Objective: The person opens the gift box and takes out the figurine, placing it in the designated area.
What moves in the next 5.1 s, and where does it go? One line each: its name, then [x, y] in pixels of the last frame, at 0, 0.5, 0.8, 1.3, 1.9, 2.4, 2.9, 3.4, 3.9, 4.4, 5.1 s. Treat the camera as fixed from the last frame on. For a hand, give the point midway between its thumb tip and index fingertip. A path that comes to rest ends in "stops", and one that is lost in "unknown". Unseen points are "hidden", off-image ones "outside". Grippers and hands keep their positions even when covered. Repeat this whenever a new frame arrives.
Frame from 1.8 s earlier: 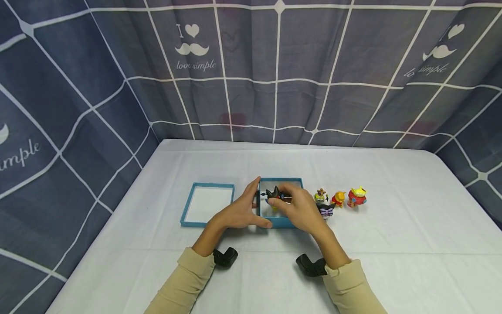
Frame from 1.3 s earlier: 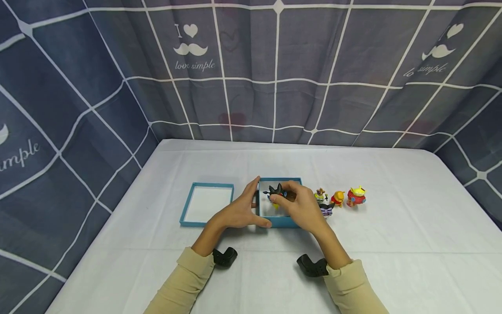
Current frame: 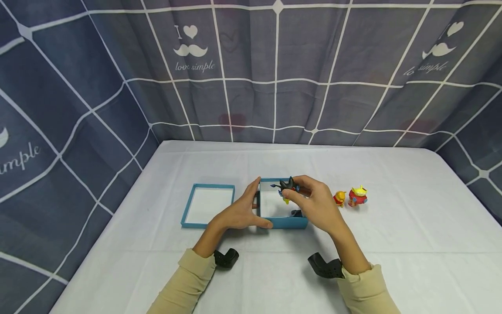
black and yellow figurine with pointed ears: [288, 188] [306, 190] [318, 192] [337, 195] [354, 200] [353, 210] [351, 213] stops
right hand: [283, 189] [304, 190] [316, 191] [335, 193] [354, 200] [354, 208] [352, 211] [349, 210] [349, 210] [350, 209] [356, 206]

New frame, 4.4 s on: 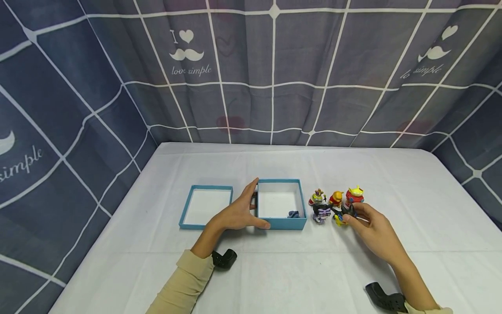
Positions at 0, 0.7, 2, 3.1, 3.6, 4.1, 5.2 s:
small blue-gray figurine: [293, 215] [293, 215] hidden hidden [289, 206] [280, 213] [280, 207]
right hand: [346, 211] [352, 209] [279, 206] [270, 199] [274, 197] [268, 197] [269, 201]

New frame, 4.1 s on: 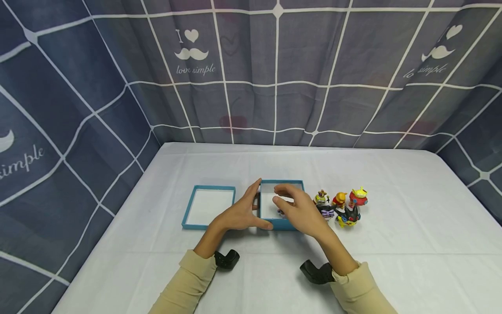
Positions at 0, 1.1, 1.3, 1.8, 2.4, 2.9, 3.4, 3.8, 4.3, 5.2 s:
small blue-gray figurine: [282, 212] [282, 207] [282, 206] [281, 213] [278, 207] [278, 205] stops
right hand: [271, 195] [272, 199] [272, 201] [273, 197] [270, 203] [270, 205] [269, 203] [268, 205] [269, 205] [269, 201]

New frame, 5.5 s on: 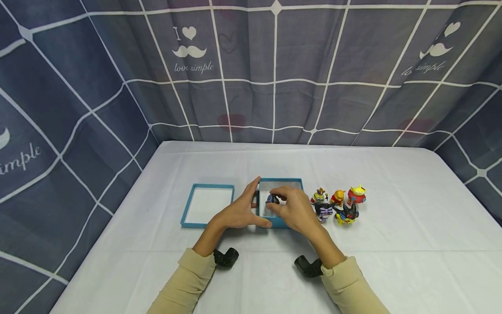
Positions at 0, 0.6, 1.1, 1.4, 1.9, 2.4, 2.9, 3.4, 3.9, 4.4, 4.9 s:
small blue-gray figurine: [273, 201] [273, 200] [274, 200] [274, 200] [279, 199] [302, 204] [324, 210] [346, 213] [368, 212] [372, 210] [364, 213]
right hand: [266, 200] [267, 200] [267, 200] [266, 200] [272, 200] [296, 206] [319, 213] [344, 214] [367, 212] [372, 209] [365, 211]

